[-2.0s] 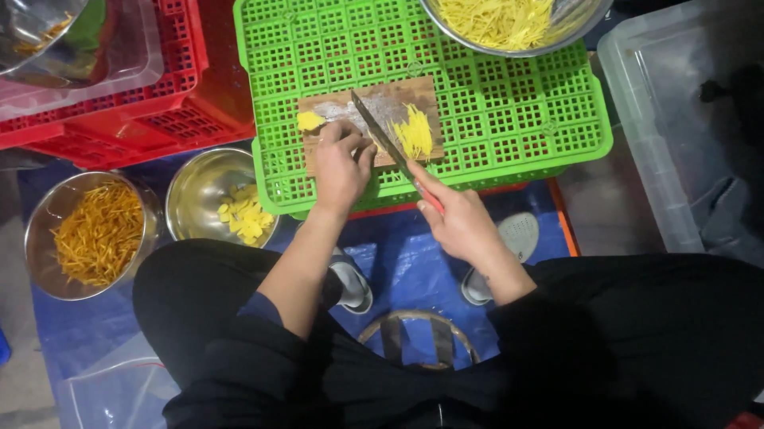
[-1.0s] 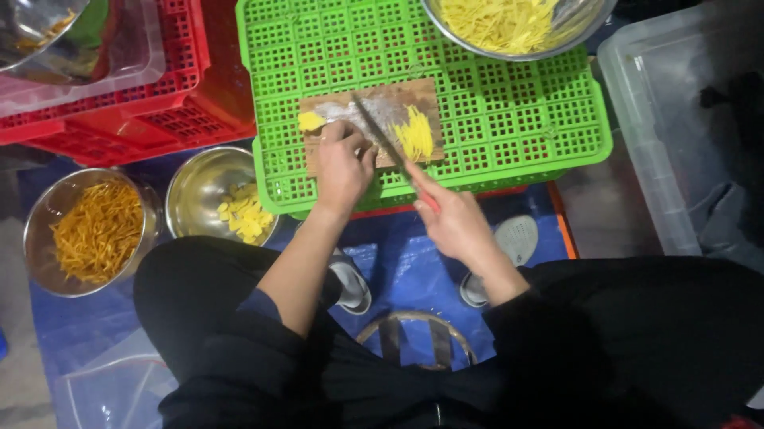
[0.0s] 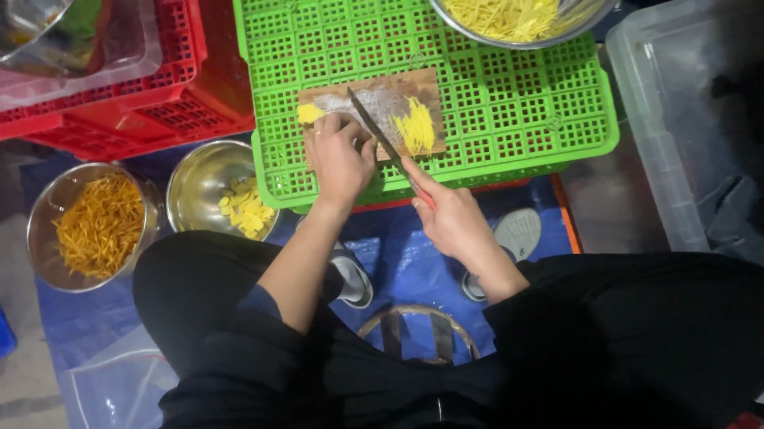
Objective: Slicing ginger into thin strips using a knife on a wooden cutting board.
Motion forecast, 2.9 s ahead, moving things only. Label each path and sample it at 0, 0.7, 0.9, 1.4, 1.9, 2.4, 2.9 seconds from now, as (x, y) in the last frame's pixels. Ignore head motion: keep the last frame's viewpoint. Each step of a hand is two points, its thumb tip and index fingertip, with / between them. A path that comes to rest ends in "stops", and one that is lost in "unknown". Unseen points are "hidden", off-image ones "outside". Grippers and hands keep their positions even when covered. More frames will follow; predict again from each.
red-handled knife: (392, 153) (397, 159) (396, 158) (394, 159) (407, 153) (433, 159) (418, 170)
left hand: (371, 144)/(367, 145) (369, 144)/(366, 145) (371, 144)/(367, 144) (370, 145)/(367, 145) (362, 135)/(361, 136) (421, 104)/(447, 97) (412, 134)/(410, 139)
right hand: (420, 207)/(405, 161) (422, 212)/(407, 166) (423, 212)/(409, 165) (423, 215)/(406, 169) (426, 209)/(416, 166) (440, 208)/(430, 163) (440, 223)/(420, 182)

